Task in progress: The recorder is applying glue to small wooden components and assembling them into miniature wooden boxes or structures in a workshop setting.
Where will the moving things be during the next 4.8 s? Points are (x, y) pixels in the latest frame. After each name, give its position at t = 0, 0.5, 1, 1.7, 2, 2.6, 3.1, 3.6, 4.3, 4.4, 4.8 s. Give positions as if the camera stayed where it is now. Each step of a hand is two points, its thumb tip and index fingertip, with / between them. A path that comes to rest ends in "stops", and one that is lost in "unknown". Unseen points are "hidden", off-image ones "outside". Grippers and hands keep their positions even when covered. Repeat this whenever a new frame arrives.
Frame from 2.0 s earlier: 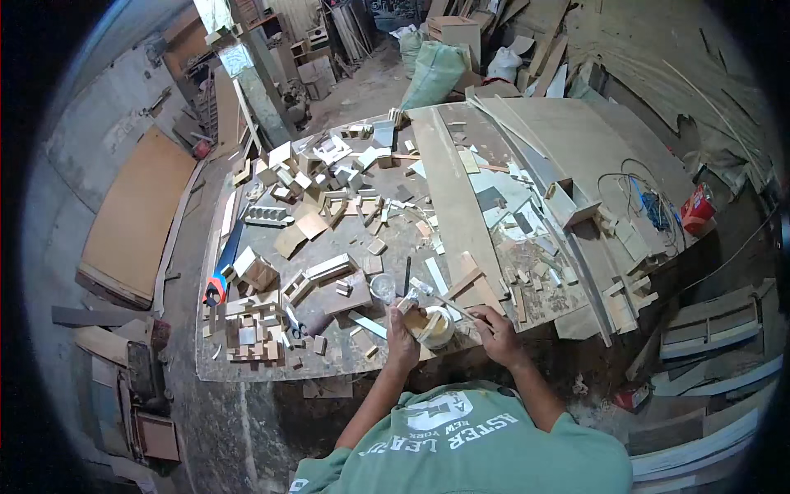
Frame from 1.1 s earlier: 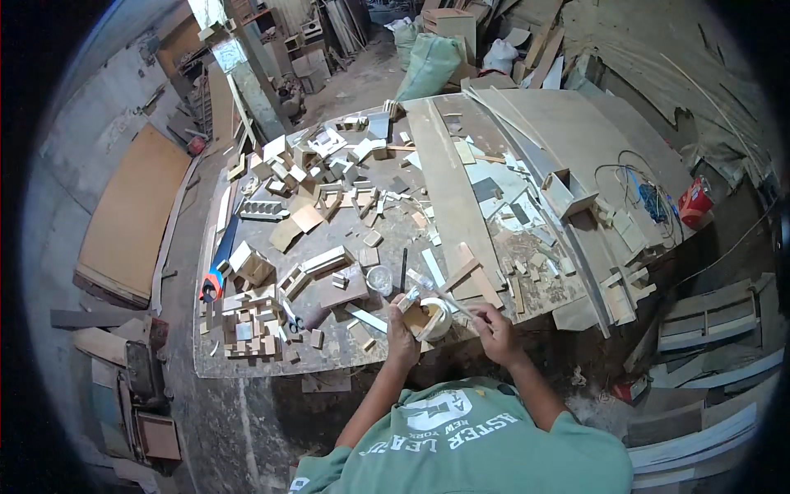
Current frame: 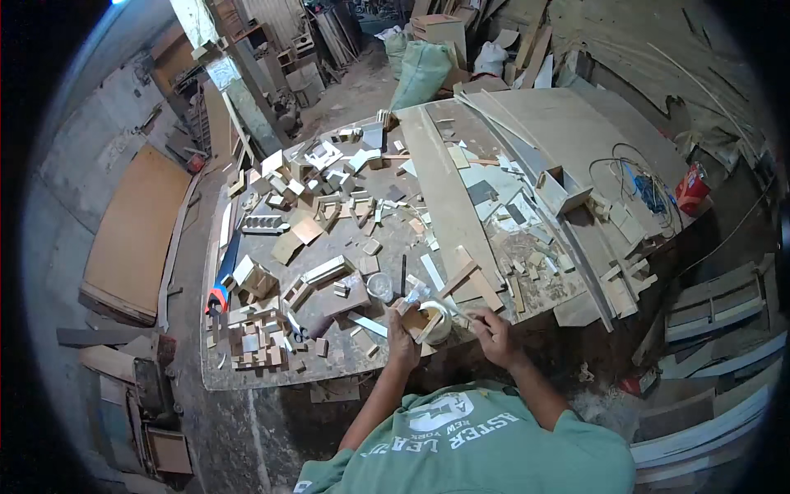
small wooden miniature chair-like assembly: (417, 320) (417, 317) (415, 316) (419, 312) (424, 315) (435, 312) (477, 311) (457, 343) (462, 344) (459, 344) (449, 344)
wooden glue brush stick: (452, 310) (443, 322) (433, 325) (436, 323) (452, 315) (471, 315) (492, 322) (469, 357) (476, 358) (468, 360) (461, 352)
left hand: (389, 310)/(409, 302) (392, 305)/(411, 297) (392, 304)/(408, 299) (396, 302)/(415, 298) (399, 301)/(419, 295) (410, 298)/(434, 296) (462, 290)/(482, 294) (445, 315)/(470, 328) (450, 316)/(470, 331) (450, 313)/(471, 327) (438, 314)/(459, 327)
right hand: (474, 323)/(470, 315) (466, 336)/(460, 327) (463, 340)/(456, 331) (467, 337)/(462, 327) (472, 328)/(465, 320) (489, 333)/(483, 322) (495, 356)/(501, 342) (468, 388)/(475, 374) (466, 392)/(473, 378) (463, 392)/(470, 378) (459, 383)/(469, 367)

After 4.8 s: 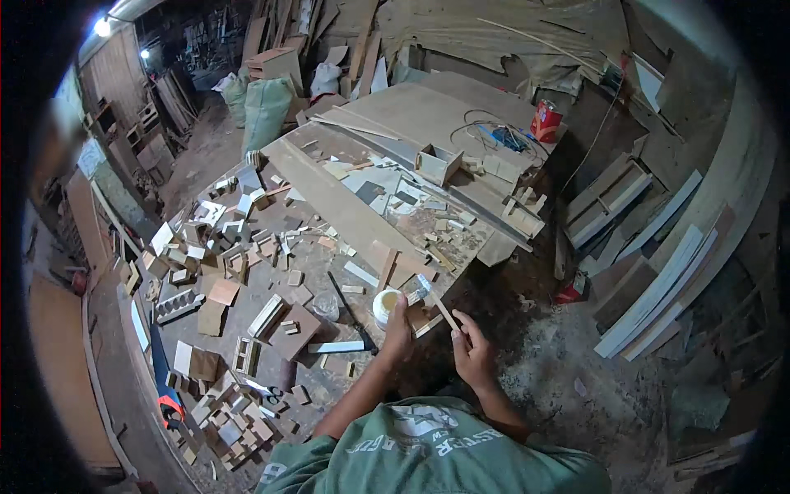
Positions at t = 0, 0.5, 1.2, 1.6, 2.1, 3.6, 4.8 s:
small wooden miniature chair-like assembly: (421, 315) (401, 319) (403, 319) (390, 321) (355, 337) (370, 326) (367, 326)
wooden glue brush stick: (442, 308) (423, 328) (430, 328) (459, 307) (415, 303) (387, 295) (415, 290)
left hand: (398, 294)/(419, 298) (376, 302)/(399, 296) (382, 298)/(406, 299) (363, 302)/(394, 309) (330, 323)/(356, 320) (346, 310)/(378, 311) (341, 312)/(370, 308)
right hand: (456, 332)/(456, 315) (440, 350)/(438, 335) (447, 352)/(445, 336) (473, 329)/(473, 317) (426, 304)/(425, 295) (390, 302)/(394, 301) (432, 288)/(436, 286)

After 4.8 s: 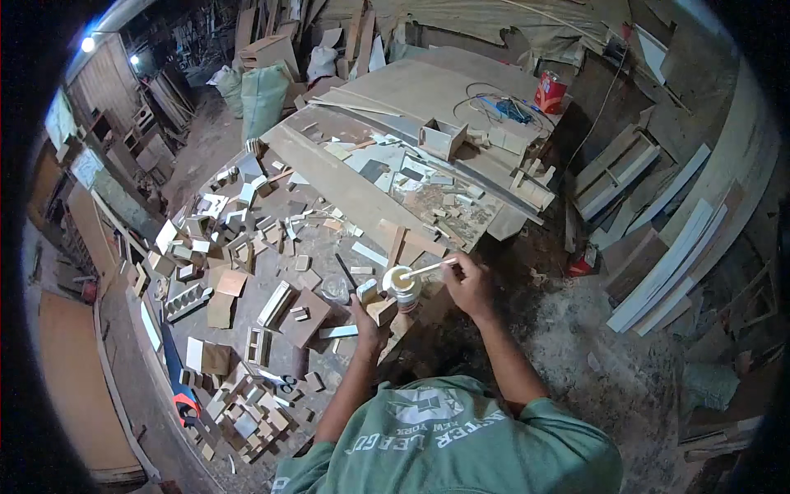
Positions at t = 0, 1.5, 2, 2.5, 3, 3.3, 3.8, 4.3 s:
small wooden miniature chair-like assembly: (379, 308) (382, 290) (384, 291) stops
wooden glue brush stick: (427, 268) (437, 306) (440, 306) (447, 304) (440, 308) (447, 298) stops
left hand: (351, 295)/(381, 288) (354, 278)/(381, 271) (358, 278)/(384, 273) stops
right hand: (445, 266)/(448, 264) (465, 319)/(459, 312) (471, 324)/(463, 318) (477, 319)/(471, 312) (472, 322)/(464, 312) stops

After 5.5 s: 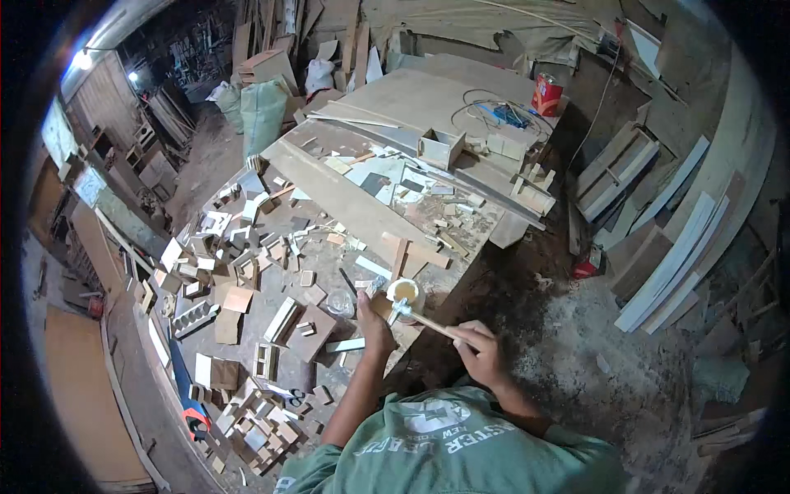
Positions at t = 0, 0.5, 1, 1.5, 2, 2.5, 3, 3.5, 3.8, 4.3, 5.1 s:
small wooden miniature chair-like assembly: (383, 304) (390, 303) (393, 302) (396, 306) (391, 315) (394, 326) (393, 326) (396, 322) (394, 320) (388, 319) (385, 315)
wooden glue brush stick: (432, 325) (439, 320) (434, 329) (437, 341) (439, 337) (446, 339) (454, 333) (441, 337) (455, 325) (439, 326) (432, 326)
left hand: (358, 293)/(382, 287) (364, 290)/(392, 285) (366, 293)/(393, 287) (371, 296)/(394, 290) (365, 304)/(395, 295) (366, 313)/(396, 306) (366, 314)/(395, 307) (370, 311)/(396, 300) (366, 310)/(395, 301) (361, 311)/(388, 303) (358, 306)/(379, 296)
right hand: (459, 339)/(452, 328) (466, 332)/(459, 322) (463, 345)/(457, 333) (465, 355)/(459, 343) (465, 352)/(459, 341) (471, 354)/(465, 344) (476, 350)/(472, 340) (466, 350)/(459, 343) (478, 341)/(471, 334) (469, 340)/(461, 334) (457, 343)/(450, 335)

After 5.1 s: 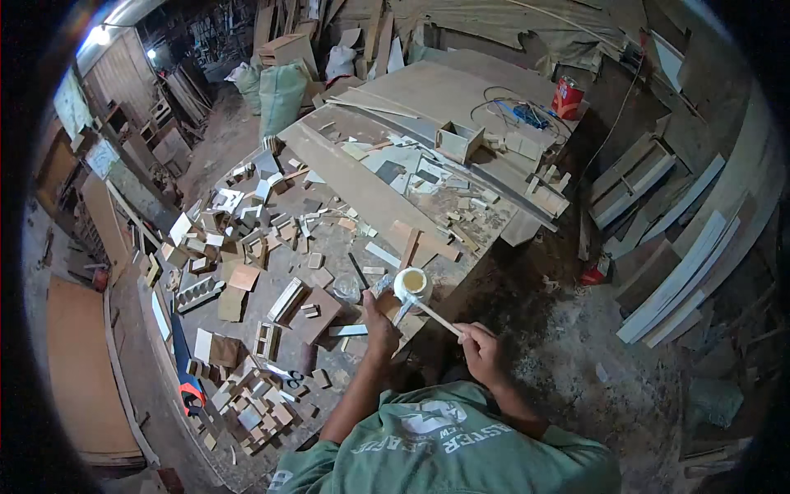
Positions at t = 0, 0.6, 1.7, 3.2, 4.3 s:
small wooden miniature chair-like assembly: (391, 303) (371, 321) (351, 339) (317, 453) (293, 430)
wooden glue brush stick: (438, 317) (446, 282) (419, 283) (419, 283) hidden
left hand: (365, 291)/(388, 284) (350, 309)/(363, 307) (328, 342)/(344, 333) (315, 476)/(317, 465) (223, 479)/(240, 459)
right hand: (462, 336)/(455, 328) (472, 294)/(471, 286) (399, 373)/(394, 359) (321, 462)/(317, 434) (300, 431)/(294, 427)

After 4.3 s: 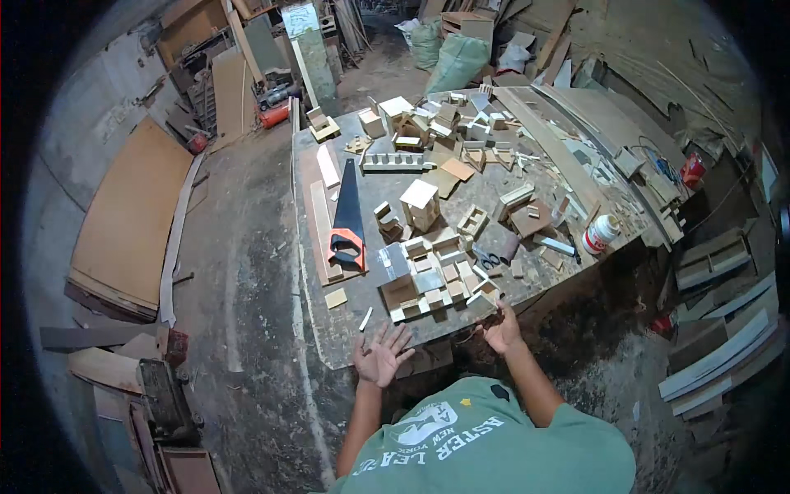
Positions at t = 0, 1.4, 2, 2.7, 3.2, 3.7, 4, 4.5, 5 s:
small wooden miniature chair-like assembly: (486, 300) (527, 265) (491, 263) (487, 271) (439, 325) (454, 372) (472, 378) (517, 364) (600, 360)
left hand: (358, 337)/(388, 322) (439, 207)/(439, 209) (375, 291)/(371, 296) (352, 284)/(356, 288) (337, 300)/(350, 297) (390, 327)/(410, 330) (408, 330)/(414, 338) (461, 334)/(467, 341) (558, 354)/(563, 345)
right hand: (499, 300)/(485, 299) (541, 267)/(534, 264) (508, 264)/(498, 260) (503, 279)/(499, 265) (440, 347)/(454, 321) (453, 390)/(469, 371) (473, 391)/(485, 379) (520, 378)/(522, 370) (605, 372)/(602, 366)

